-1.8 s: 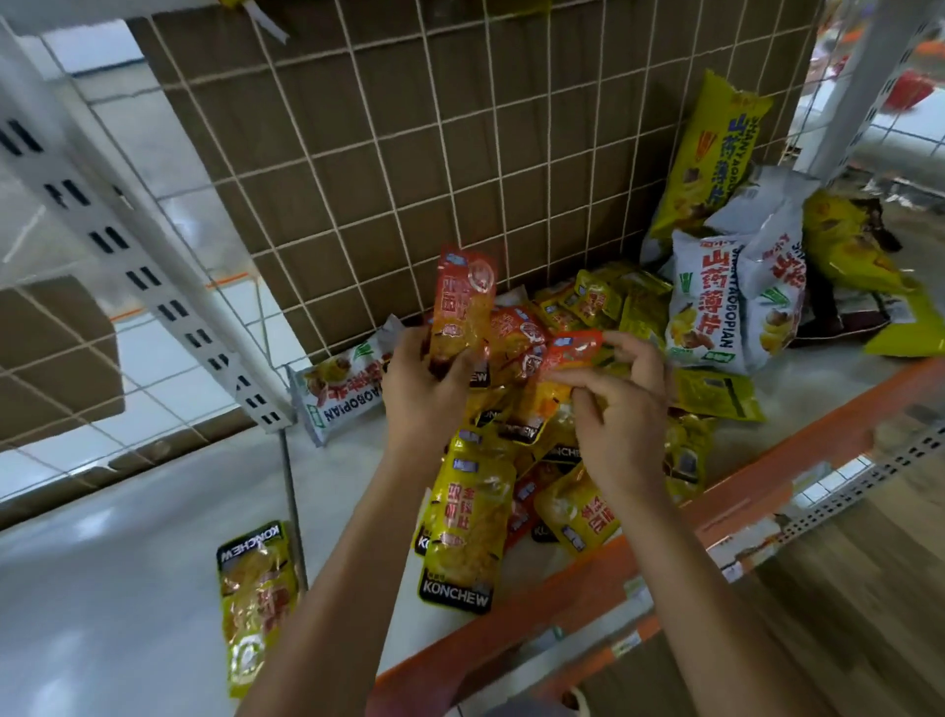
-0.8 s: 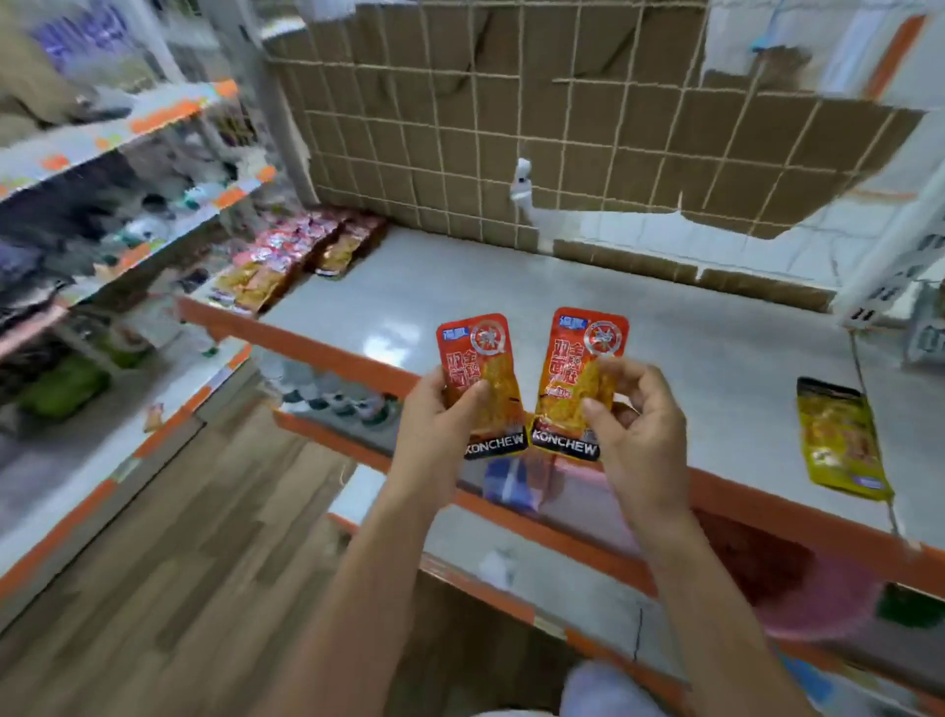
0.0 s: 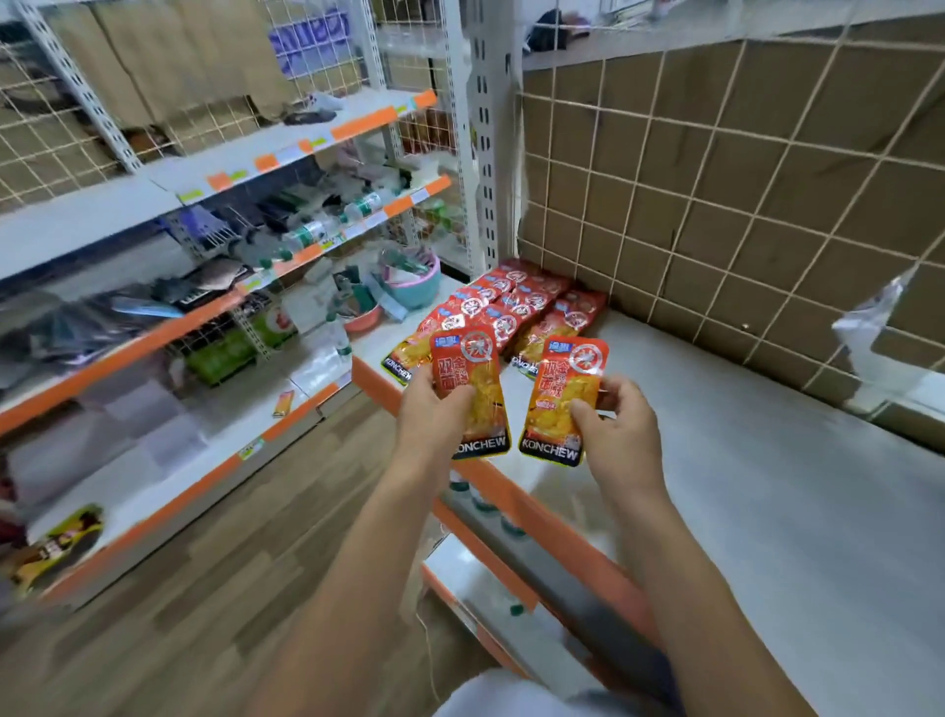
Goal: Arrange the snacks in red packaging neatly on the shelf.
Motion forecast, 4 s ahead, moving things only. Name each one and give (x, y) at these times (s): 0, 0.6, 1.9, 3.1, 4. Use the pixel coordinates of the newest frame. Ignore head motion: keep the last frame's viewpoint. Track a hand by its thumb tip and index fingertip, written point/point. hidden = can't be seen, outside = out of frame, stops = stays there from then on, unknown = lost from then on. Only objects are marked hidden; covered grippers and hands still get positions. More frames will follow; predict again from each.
red Konchew snack packet: (471, 390) (470, 303) (525, 369) (516, 365) (516, 365)
red Konchew snack packet: (564, 399) (545, 358) (557, 328) (557, 328) hidden
left hand: (471, 386)/(469, 365) (470, 299)/(474, 276) (483, 326)/(493, 318) (566, 392)/(586, 373) outside
right hand: (574, 399)/(587, 376) (559, 351)/(561, 354) (545, 368)/(544, 364) (678, 516)/(716, 505) unknown

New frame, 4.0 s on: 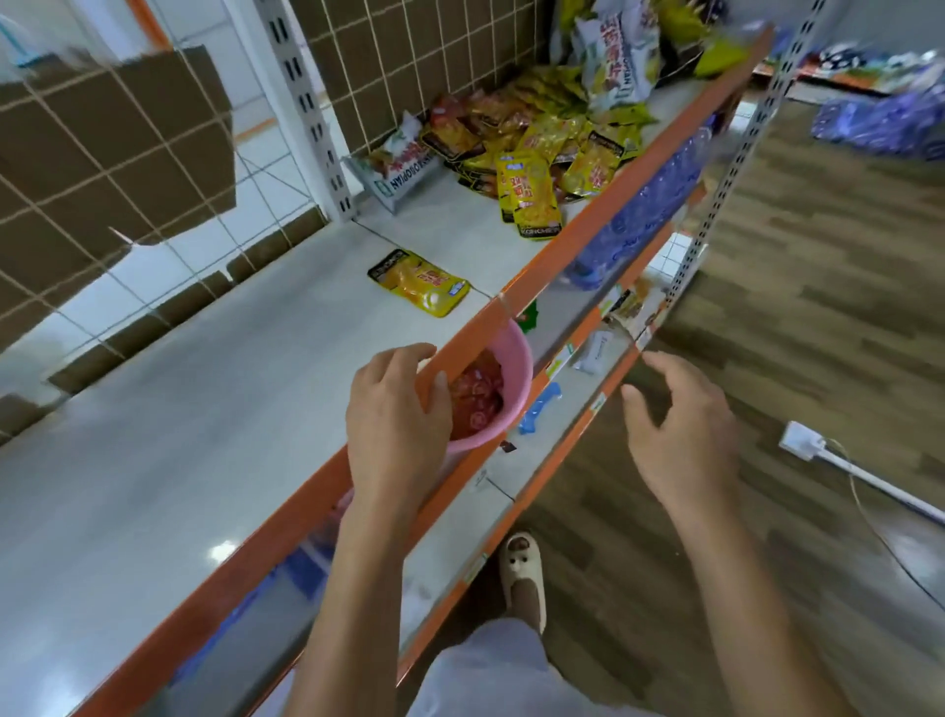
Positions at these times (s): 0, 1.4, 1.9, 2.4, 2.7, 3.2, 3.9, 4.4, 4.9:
red Konchew snack packet: hidden hidden (516, 194) (478, 200) (427, 185) (394, 237) outside outside outside
red Konchew snack packet: hidden hidden (513, 217) (471, 221) (438, 223) (361, 230) outside outside outside
yellow Konchew snack packet: (532, 195) (524, 177) (558, 172) (565, 176) (565, 176) (565, 176) hidden hidden hidden
left hand: (435, 373)/(430, 347) (498, 168)/(493, 184) (478, 171)/(469, 173) (432, 187)/(421, 182) (402, 204)/(396, 184) (395, 287)/(370, 280) outside outside outside
right hand: (628, 382)/(642, 345) (520, 191)/(527, 133) (558, 153)/(576, 101) (517, 156)/(507, 143) (494, 193)/(481, 178) (394, 224)/(386, 243) outside outside outside

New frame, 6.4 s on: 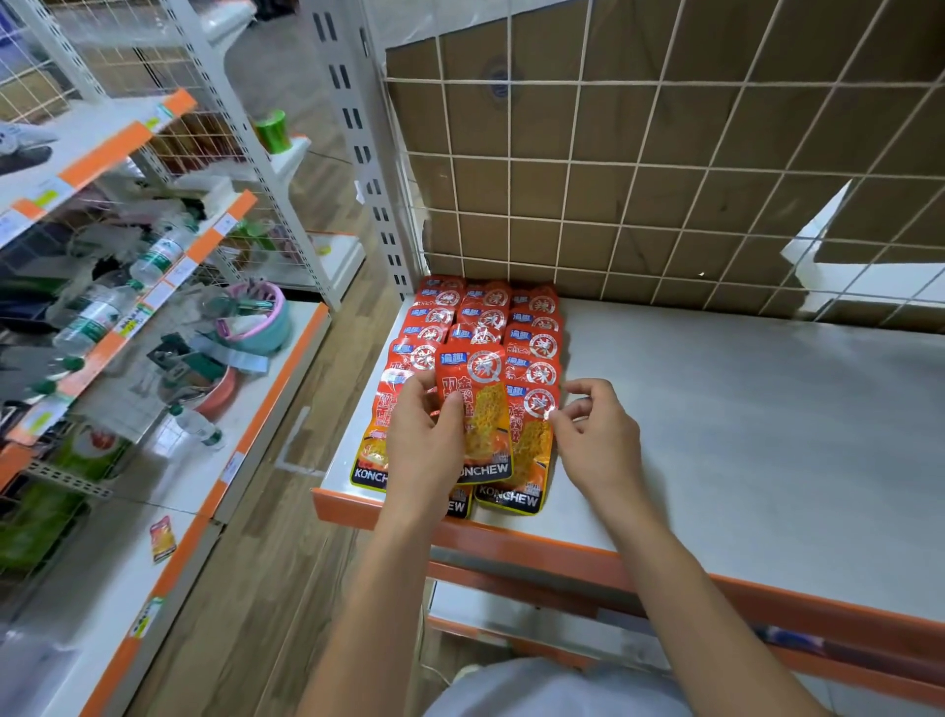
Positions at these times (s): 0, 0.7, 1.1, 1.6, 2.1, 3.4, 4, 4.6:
red Konchew snack packet: (475, 411) (521, 460) (527, 453) (527, 446) (524, 463) stops
left hand: (452, 388)/(454, 373) (475, 429)/(474, 412) (528, 460)/(512, 434) (538, 485)/(515, 436) (532, 475)/(506, 445) outside outside outside
right hand: (555, 402)/(564, 385) (535, 439)/(546, 424) (555, 395)/(566, 400) (549, 375)/(556, 380) (580, 392)/(581, 393) outside outside outside

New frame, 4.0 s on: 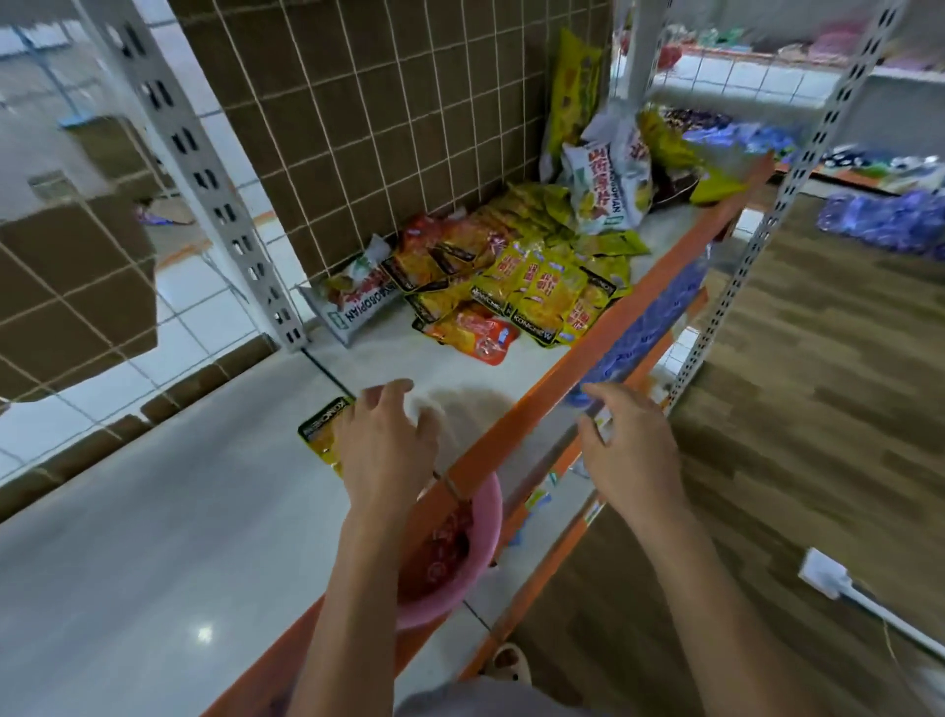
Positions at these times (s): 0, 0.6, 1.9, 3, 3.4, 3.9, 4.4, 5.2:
red Konchew snack packet: hidden (476, 231) (413, 262) outside outside outside outside hidden
red Konchew snack packet: (418, 263) (418, 263) (403, 318) outside outside outside outside outside
left hand: (422, 409)/(406, 378) (425, 295)/(388, 264) (407, 313)/(397, 305) outside unknown
right hand: (577, 412)/(580, 384) (507, 286)/(505, 262) (457, 310)/(401, 252) outside outside outside outside outside

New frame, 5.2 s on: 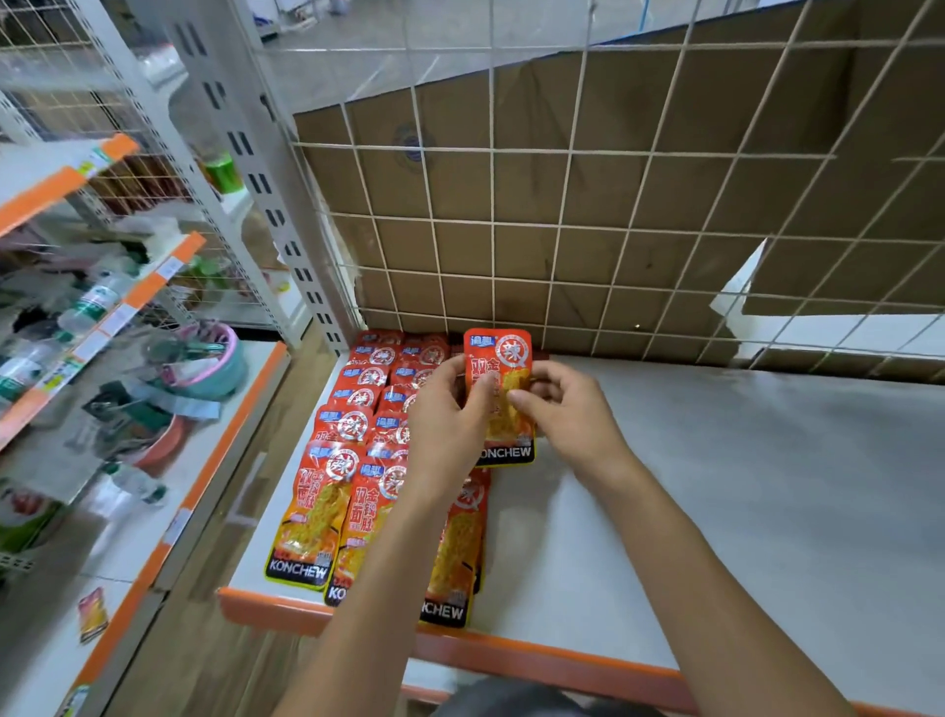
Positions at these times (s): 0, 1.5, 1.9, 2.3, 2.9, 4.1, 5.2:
red Konchew snack packet: (501, 393) (522, 407) (523, 404) stops
left hand: (492, 371)/(483, 354) (478, 425)/(479, 417) (465, 448)/(471, 439) (504, 460)/(511, 442) outside outside outside
right hand: (506, 394)/(505, 378) (531, 385)/(553, 377) (535, 384)/(558, 377) (591, 453)/(610, 433) outside outside outside

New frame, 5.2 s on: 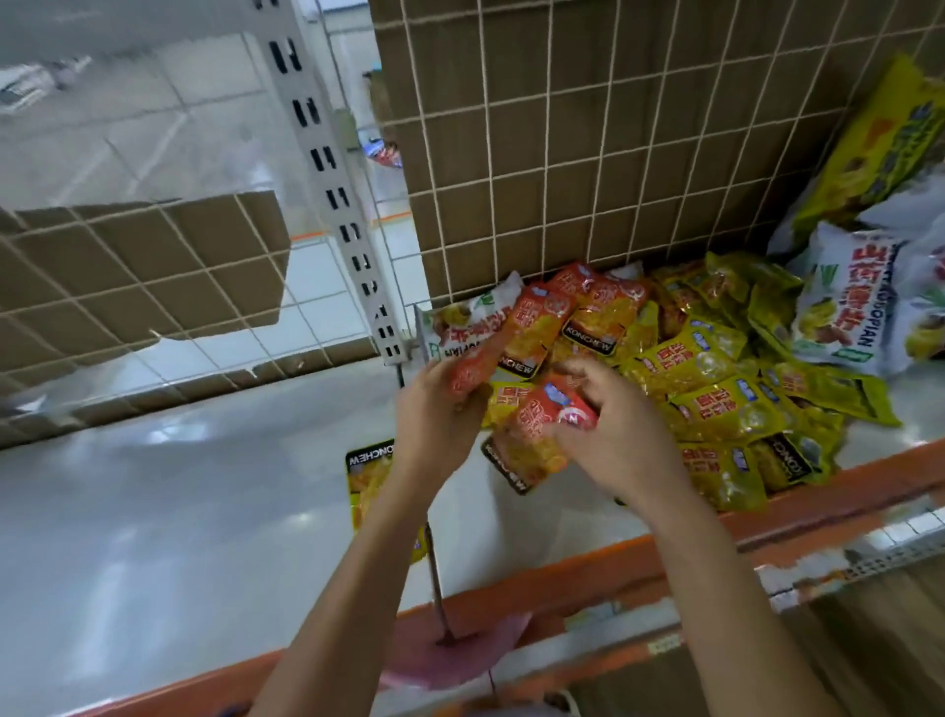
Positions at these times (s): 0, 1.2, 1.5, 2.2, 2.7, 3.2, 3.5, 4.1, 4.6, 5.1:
red Konchew snack packet: (537, 432) outside outside outside outside outside outside outside outside hidden
red Konchew snack packet: (480, 365) outside outside outside outside outside outside outside outside hidden
left hand: (480, 386)/(476, 375) outside outside outside outside outside outside outside outside outside/(5, 629)
right hand: (538, 422)/(547, 365) outside outside outside outside outside outside outside outside outside

